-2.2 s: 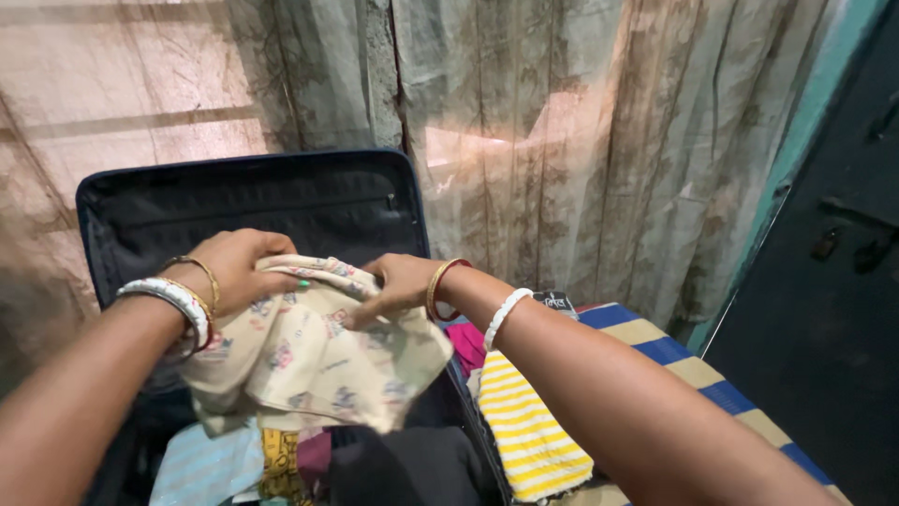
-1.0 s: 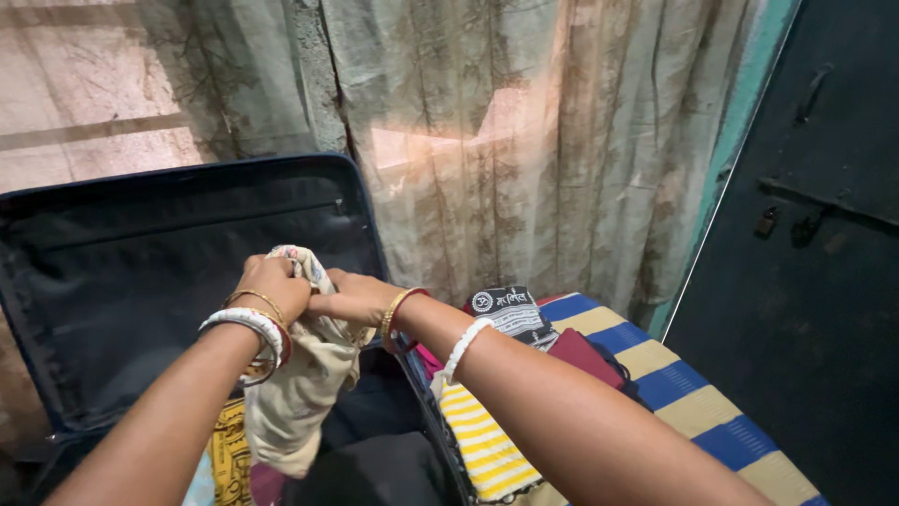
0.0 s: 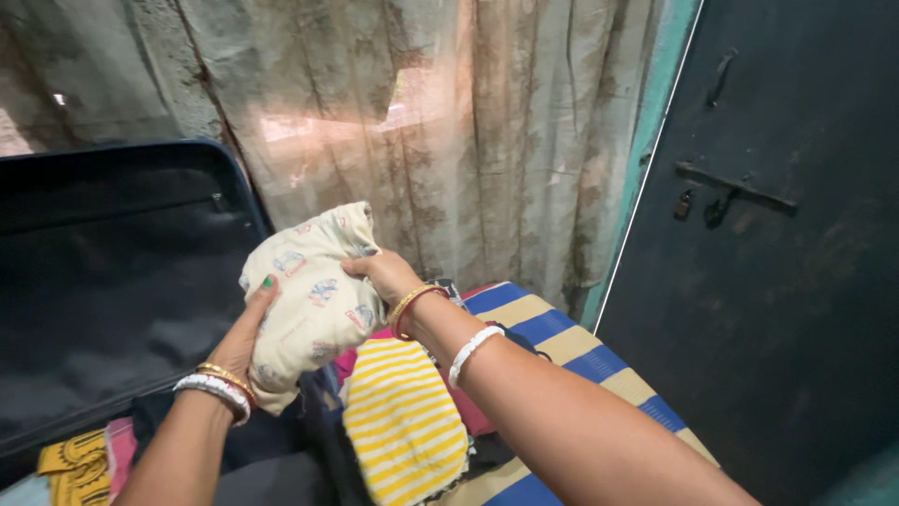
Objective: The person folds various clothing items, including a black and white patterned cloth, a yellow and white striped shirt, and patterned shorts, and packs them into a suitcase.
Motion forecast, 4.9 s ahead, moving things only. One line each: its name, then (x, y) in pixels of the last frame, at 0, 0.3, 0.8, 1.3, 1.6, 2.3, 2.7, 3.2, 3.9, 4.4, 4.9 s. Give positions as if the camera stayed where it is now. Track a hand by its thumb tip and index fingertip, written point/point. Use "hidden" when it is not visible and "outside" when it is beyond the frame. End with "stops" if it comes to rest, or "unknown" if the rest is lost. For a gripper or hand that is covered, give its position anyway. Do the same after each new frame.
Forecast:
cream printed garment: (309, 299) (358, 297) (406, 297) (376, 319) (370, 335) (364, 340) (366, 338) (371, 349) stops
left hand: (275, 277)/(314, 287) (337, 286)/(348, 285) (398, 291)/(377, 286) (372, 335)/(340, 322) (362, 343)/(320, 327) (385, 366)/(371, 343) (385, 366)/(371, 341) (388, 360)/(367, 338) (390, 361)/(362, 340) (396, 373)/(366, 362) (392, 397)/(382, 379)
right hand: (343, 266)/(333, 260) (385, 259)/(374, 261) (437, 282)/(427, 274) (404, 314)/(410, 296) (398, 319)/(409, 306) (373, 338)/(369, 322) (375, 338)/(370, 320) (385, 347)/(379, 325) (400, 385)/(391, 343) (396, 397)/(390, 355) (395, 399)/(389, 365)

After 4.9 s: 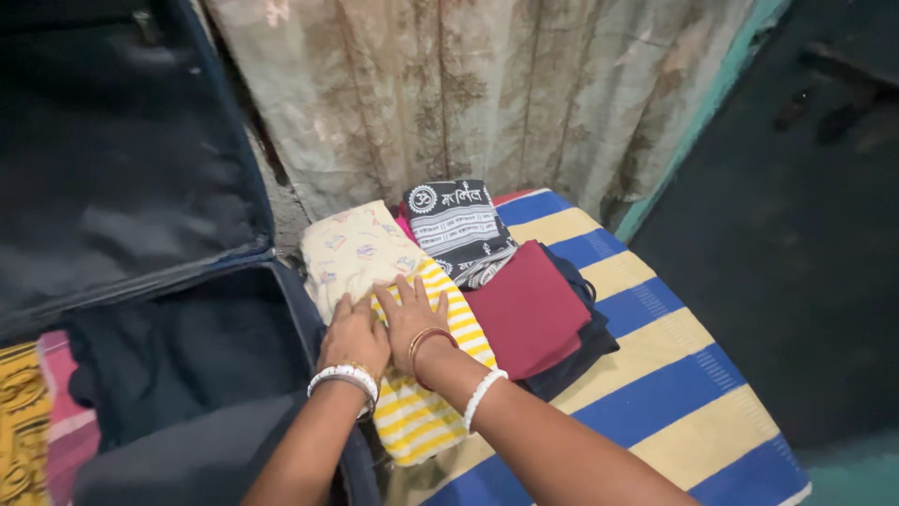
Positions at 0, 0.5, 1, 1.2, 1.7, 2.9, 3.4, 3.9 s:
dark gray polo shirt: (190, 464) (190, 464) (190, 464) (190, 464) outside outside outside outside
left hand: (376, 324)/(366, 299) (261, 365)/(257, 312) (146, 465)/(127, 418) (121, 492)/(103, 443) outside/(101, 483) outside unknown
right hand: (380, 326)/(376, 283) (277, 361)/(271, 311) (149, 463)/(146, 412) (119, 489)/(120, 435) (124, 498)/(131, 472) outside outside outside

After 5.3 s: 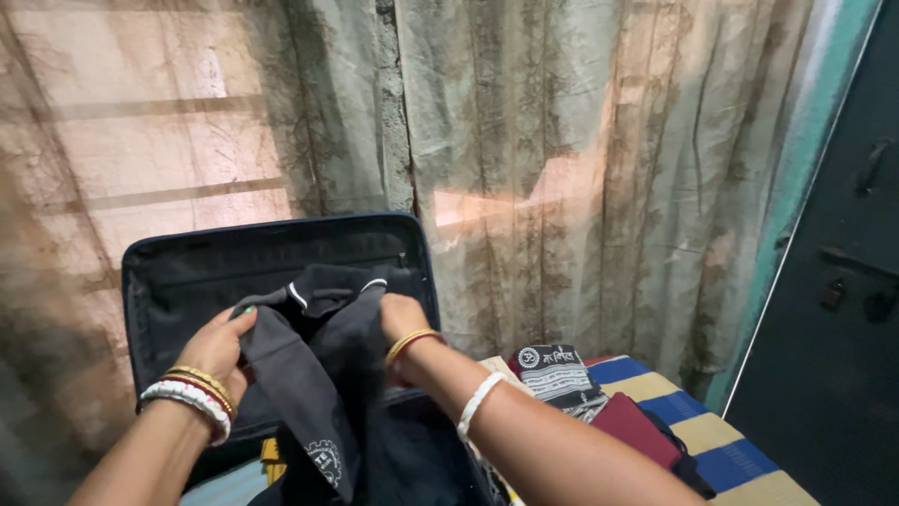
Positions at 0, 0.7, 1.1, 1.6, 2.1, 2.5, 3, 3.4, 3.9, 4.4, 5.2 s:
dark gray polo shirt: (323, 372) (325, 381) (290, 323) (255, 269) (349, 434) (322, 436) (306, 409) (320, 392) (291, 383) (327, 359) (299, 305)
left hand: (251, 311)/(265, 305) (221, 367)/(218, 349) (169, 268)/(190, 226) (27, 138)/(46, 95) (190, 429)/(207, 398) (223, 389)/(234, 375) (196, 359)/(226, 365) (280, 265)/(280, 272) (259, 259)/(283, 238) (265, 357)/(253, 351) (112, 284)/(121, 262)
right hand: (372, 297)/(357, 319) (416, 310)/(417, 303) (372, 224)/(355, 211) (381, 125)/(357, 124) (402, 324)/(403, 327) (378, 310)/(389, 312) (383, 294)/(383, 303) (313, 263)/(318, 270) (281, 255)/(321, 212) (291, 219)/(301, 207) (352, 170)/(370, 167)

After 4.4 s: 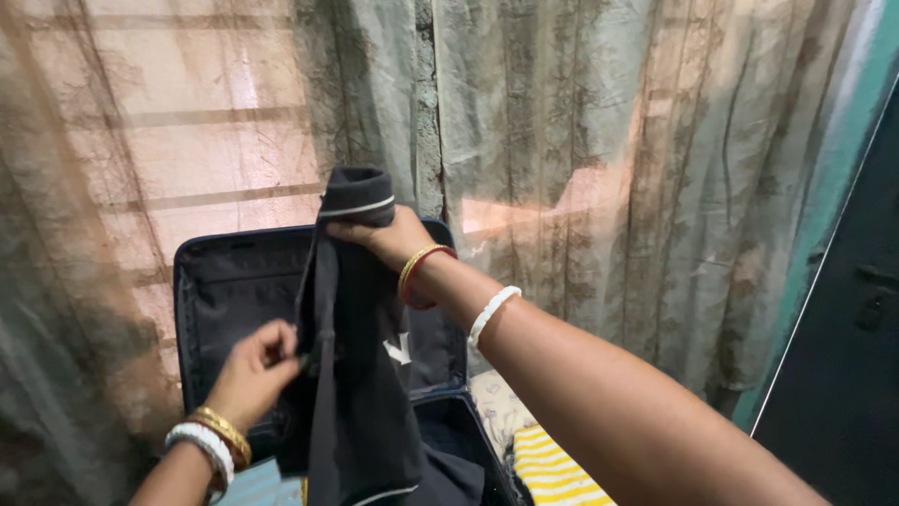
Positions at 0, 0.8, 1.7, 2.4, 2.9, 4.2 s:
dark gray polo shirt: (358, 365) (334, 312) (316, 311) (358, 412) (317, 403) (327, 376)
left hand: (299, 362)/(289, 355) (166, 286)/(175, 266) (171, 243)/(173, 243) (315, 374)/(346, 383) (202, 268)/(279, 298) (266, 305)/(212, 284)
right hand: (332, 231)/(341, 219) (389, 185)/(405, 183) (383, 175)/(348, 201) (367, 244)/(338, 272) (355, 316)/(343, 319) (379, 283)/(371, 258)

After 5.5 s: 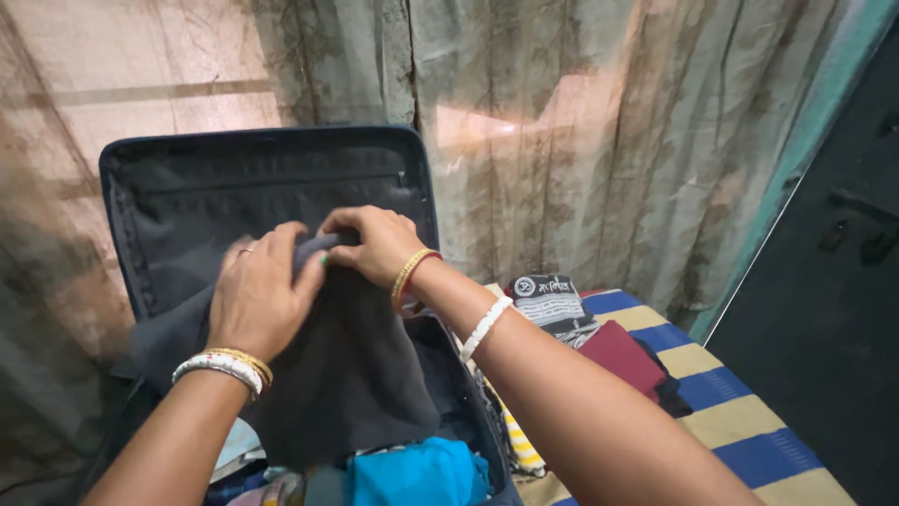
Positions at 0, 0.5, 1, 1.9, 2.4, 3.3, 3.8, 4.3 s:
dark gray polo shirt: (330, 351) (261, 267) (346, 285) (329, 320) (325, 304) (334, 310) (375, 279) (402, 302)
left hand: (320, 253)/(304, 229) (234, 105)/(214, 108) (242, 226)/(161, 224) (266, 277)/(267, 280) (262, 283)/(259, 244) (263, 268)/(242, 248) (383, 306)/(344, 249) (362, 267)/(369, 254)
right hand: (330, 256)/(326, 230) (331, 279)/(331, 260) (351, 224)/(336, 242) (385, 246)/(423, 229) (385, 257)/(364, 231) (360, 256)/(375, 235) (362, 218)/(374, 244) (422, 257)/(418, 213)

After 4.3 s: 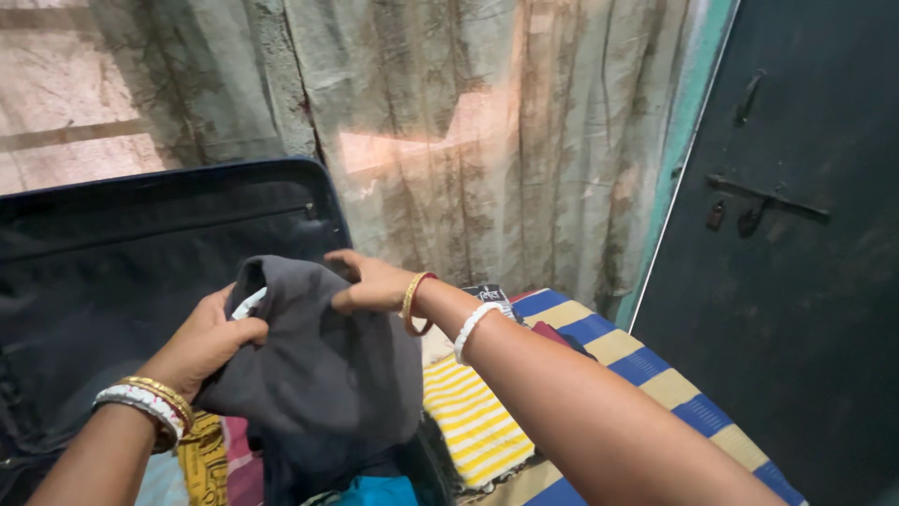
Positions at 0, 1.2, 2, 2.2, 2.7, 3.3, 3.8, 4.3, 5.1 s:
dark gray polo shirt: (316, 358) (532, 321) (545, 360) (552, 359) stops
left hand: (264, 329)/(272, 312) (495, 290)/(501, 299) (515, 350)/(495, 352) (518, 351)/(488, 330) (529, 363)/(516, 338) (526, 347)/(529, 324) (527, 365)/(508, 339) (548, 409)/(515, 340) (554, 410)/(517, 342)
right hand: (334, 304)/(326, 258) (551, 276)/(550, 282) (564, 339)/(570, 311) (543, 363)/(541, 332) (542, 362)/(544, 334) (544, 355)/(548, 329) (557, 363)/(554, 339) (552, 363)/(550, 338) (541, 369)/(548, 338)

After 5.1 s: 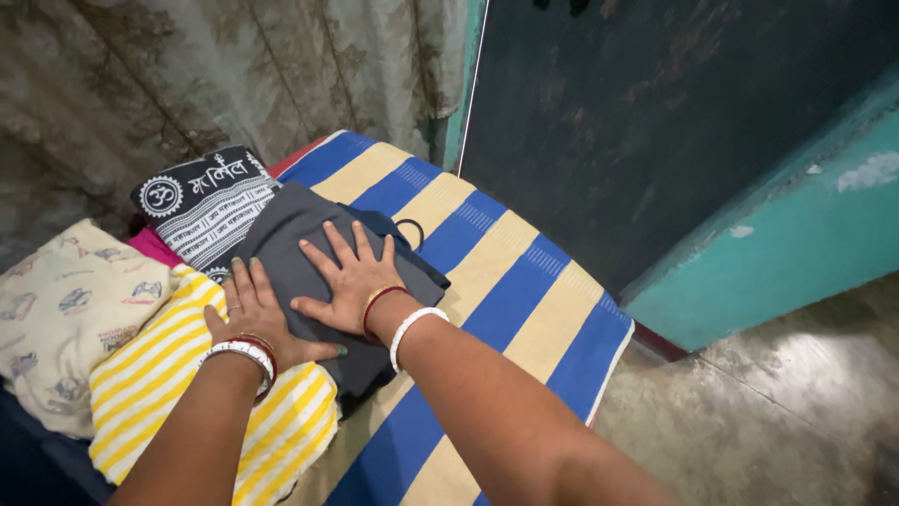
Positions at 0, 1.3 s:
left hand: (337, 357)/(253, 260) outside
right hand: (296, 308)/(305, 241) outside

